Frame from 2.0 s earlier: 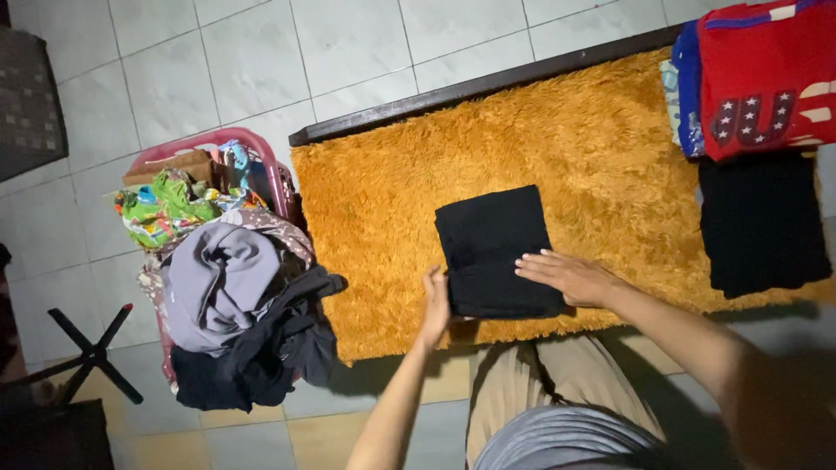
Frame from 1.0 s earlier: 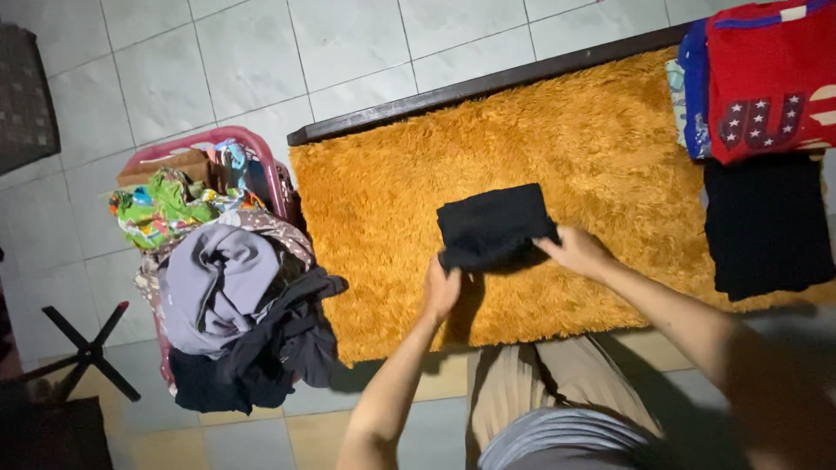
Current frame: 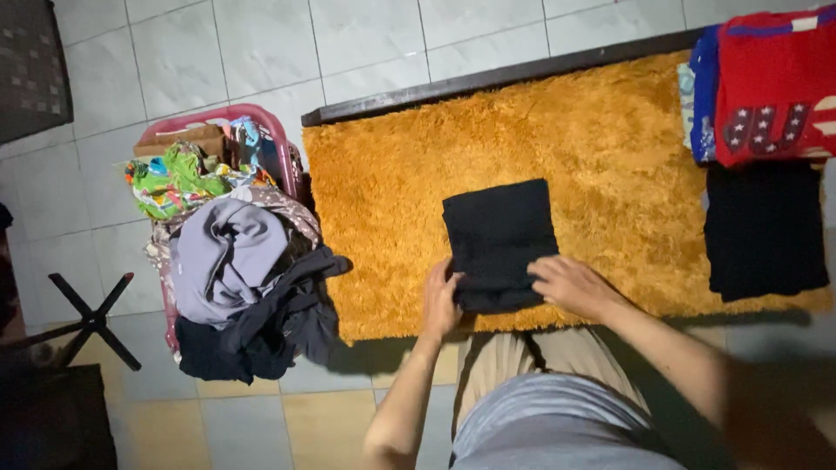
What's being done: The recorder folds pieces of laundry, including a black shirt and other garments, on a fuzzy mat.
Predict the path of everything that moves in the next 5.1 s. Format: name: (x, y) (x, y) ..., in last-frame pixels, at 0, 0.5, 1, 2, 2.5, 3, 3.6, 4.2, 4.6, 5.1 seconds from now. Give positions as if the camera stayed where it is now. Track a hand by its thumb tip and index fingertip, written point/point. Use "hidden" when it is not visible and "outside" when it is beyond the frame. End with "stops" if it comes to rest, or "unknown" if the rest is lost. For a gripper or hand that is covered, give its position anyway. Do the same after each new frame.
folded black shirt: (500, 247) (507, 255) (510, 194) (510, 202) (513, 196) (510, 197) (516, 235) (508, 206) (509, 205) (503, 198)
left hand: (456, 296)/(462, 275) (472, 224)/(457, 218) (473, 168)/(448, 155) (500, 202)/(495, 169) (465, 235)/(494, 213) (461, 233)/(495, 214) (462, 271)/(503, 256) (461, 195)/(458, 199) (457, 198)/(457, 207) (504, 198)/(487, 170)
right hand: (546, 298)/(542, 289) (528, 204)/(548, 189) (532, 154)/(557, 121) (503, 203)/(509, 164) (553, 276)/(526, 230) (569, 275)/(529, 233) (589, 270)/(541, 255) (554, 164)/(555, 187) (500, 227)/(504, 193) (505, 196)/(508, 163)

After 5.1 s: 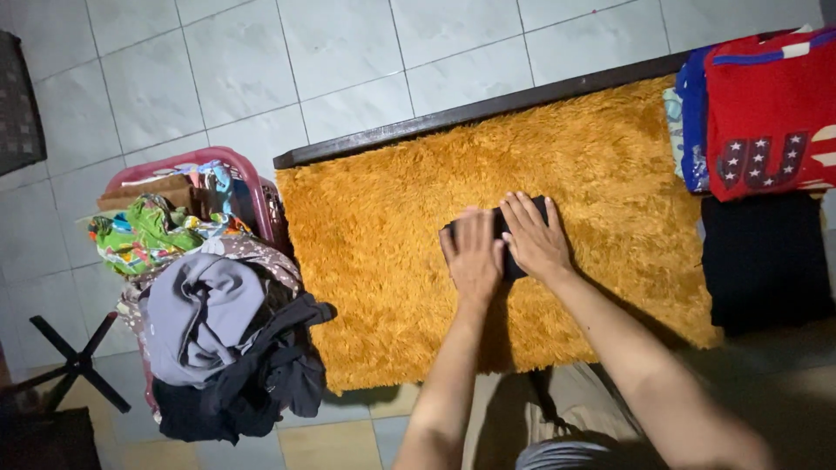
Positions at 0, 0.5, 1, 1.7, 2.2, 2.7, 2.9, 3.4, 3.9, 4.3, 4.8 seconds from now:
folded black shirt: (502, 238) (506, 249) (506, 246) (507, 262) (521, 264) (610, 282) (662, 295) (734, 285) (763, 277) (775, 265) (772, 265)
left hand: (502, 238)/(484, 210) (482, 241)/(463, 217) (454, 225)/(446, 235) (460, 231)/(449, 235) (453, 202)/(450, 202) (567, 224)/(571, 216) (606, 236)/(612, 229) (676, 235)/(666, 228) (706, 234)/(662, 214) (728, 268)/(719, 228) (698, 260)/(648, 235)
right hand: (503, 236)/(505, 201) (520, 231)/(523, 199) (536, 200)/(549, 209) (484, 255)/(501, 207) (525, 247)/(529, 237) (643, 240)/(624, 248) (688, 250)/(666, 258) (746, 246)/(721, 260) (741, 242)/(726, 252) (734, 266)/(751, 228) (735, 258)/(778, 223)

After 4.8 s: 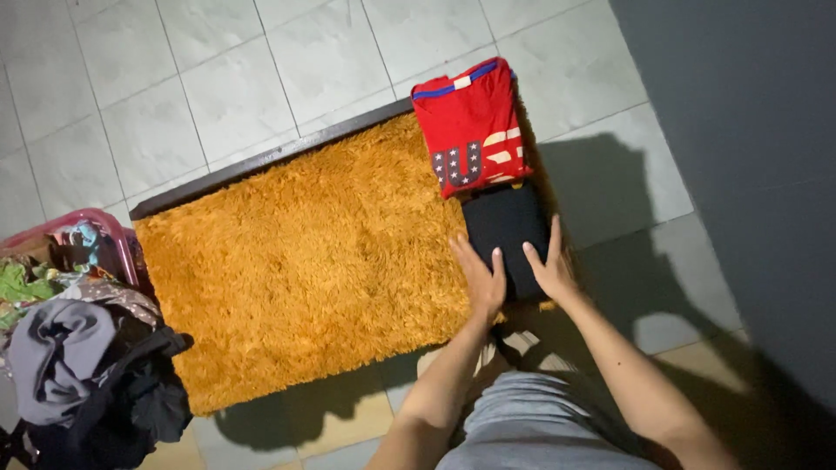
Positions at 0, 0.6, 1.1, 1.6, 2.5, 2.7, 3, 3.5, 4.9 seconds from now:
folded black shirt: (509, 240) (454, 293) (430, 357) (501, 335) stops
dark gray leggings: (138, 389) (138, 389) (138, 389) (138, 389) (233, 366) (147, 413) (199, 372) (247, 349) (208, 398)
left hand: (496, 249)/(458, 234) (490, 256)/(475, 241) (363, 295)/(334, 271) (286, 316)/(258, 298) (217, 339)/(213, 329) (215, 320)/(217, 302) (280, 353)/(262, 317) (279, 399)/(267, 387) (265, 374)/(240, 353)
right hand: (526, 244)/(555, 211) (490, 262)/(505, 221) (513, 274)/(527, 249) (398, 311)/(401, 294) (378, 314)/(378, 297) (323, 349)/(320, 319) (294, 306)/(297, 302) (262, 308)/(264, 317) (266, 369)/(252, 353)

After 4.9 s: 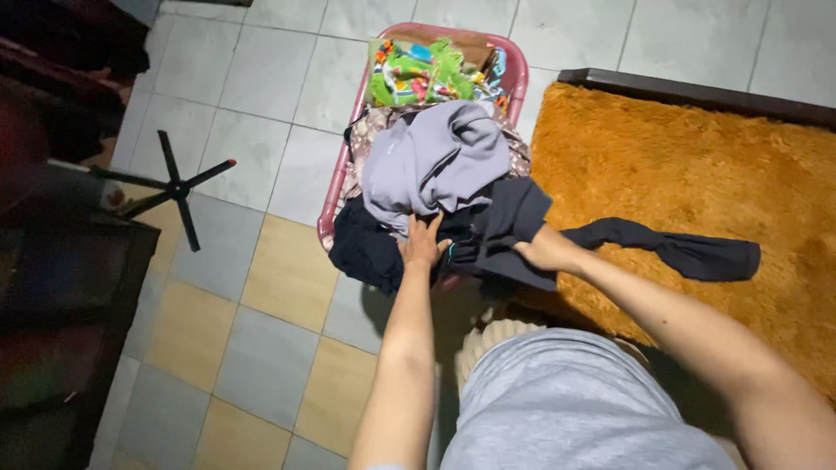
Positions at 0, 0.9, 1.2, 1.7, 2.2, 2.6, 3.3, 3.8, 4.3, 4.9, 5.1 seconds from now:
dark gray leggings: (516, 235) (741, 281) outside outside outside outside outside outside outside outside outside
left hand: (450, 245)/(441, 212) (449, 230)/(439, 195) (450, 229)/(440, 194) (446, 228)/(437, 194) (446, 238)/(436, 205) (723, 249)/(738, 189) (763, 228)/(766, 198) (747, 225)/(747, 194) (757, 202)/(761, 187) (749, 227)/(753, 214) (699, 212)/(699, 202)
right hand: (510, 244)/(502, 221) (672, 291)/(660, 252) (740, 276)/(729, 239) outside outside (833, 217)/(817, 207) (765, 197)/(721, 215) (743, 218)/(758, 217) (817, 236)/(824, 207) (816, 229)/(820, 201) (791, 243)/(774, 217)

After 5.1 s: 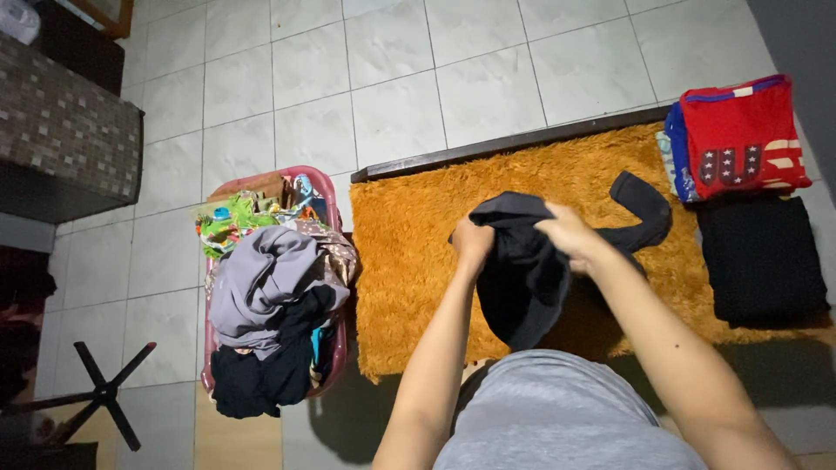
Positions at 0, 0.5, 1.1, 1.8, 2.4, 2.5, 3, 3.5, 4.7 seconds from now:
dark gray leggings: (525, 261) (535, 259) (533, 254) (520, 262) (527, 255) (516, 258) (526, 254) (539, 246) (514, 252)
left hand: (488, 226)/(488, 217) (513, 233)/(511, 215) (518, 226)/(515, 207) (489, 224)/(480, 214) (501, 229)/(491, 209) (489, 219)/(479, 206) (504, 231)/(500, 213) (520, 235)/(512, 210) (483, 221)/(484, 210)
right hand: (536, 226)/(521, 211) (557, 214)/(548, 198) (553, 214)/(551, 193) (529, 227)/(520, 214) (542, 217)/(534, 195) (524, 229)/(515, 206) (549, 217)/(541, 197) (558, 207)/(553, 189) (527, 240)/(529, 220)

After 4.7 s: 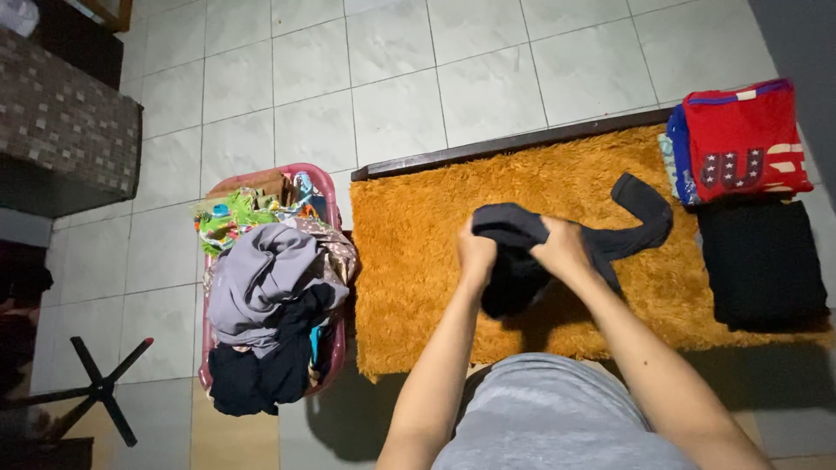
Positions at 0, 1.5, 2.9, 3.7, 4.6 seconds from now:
dark gray leggings: (520, 255) (539, 257) (530, 251) (521, 253) (513, 253)
left hand: (489, 223)/(490, 212) (524, 233)/(510, 213) (516, 225)/(502, 210) (502, 228)/(499, 212) (480, 220)/(478, 211)
right hand: (533, 243)/(535, 223) (549, 217)/(545, 194) (545, 209)/(541, 192) (543, 223)/(537, 206) (522, 240)/(519, 210)

